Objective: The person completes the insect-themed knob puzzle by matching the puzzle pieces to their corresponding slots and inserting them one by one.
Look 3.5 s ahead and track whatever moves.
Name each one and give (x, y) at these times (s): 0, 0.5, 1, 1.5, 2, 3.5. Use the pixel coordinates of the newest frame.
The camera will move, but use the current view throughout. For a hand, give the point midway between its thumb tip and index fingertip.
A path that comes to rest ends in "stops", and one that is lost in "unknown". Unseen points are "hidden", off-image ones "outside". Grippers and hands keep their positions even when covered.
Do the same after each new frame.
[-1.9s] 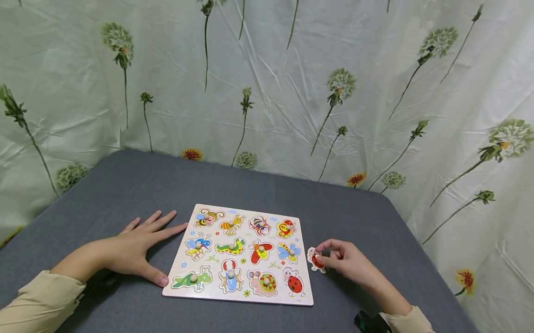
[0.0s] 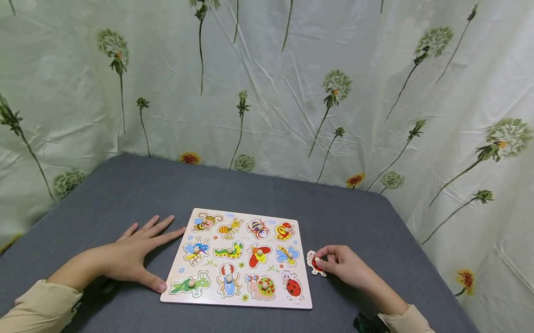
red ladybug puzzle piece: (317, 264) (315, 264) (304, 277) (295, 286) (293, 286) (295, 281)
right hand: (312, 264) (310, 265) (301, 277) (293, 287) (288, 287) (291, 282)

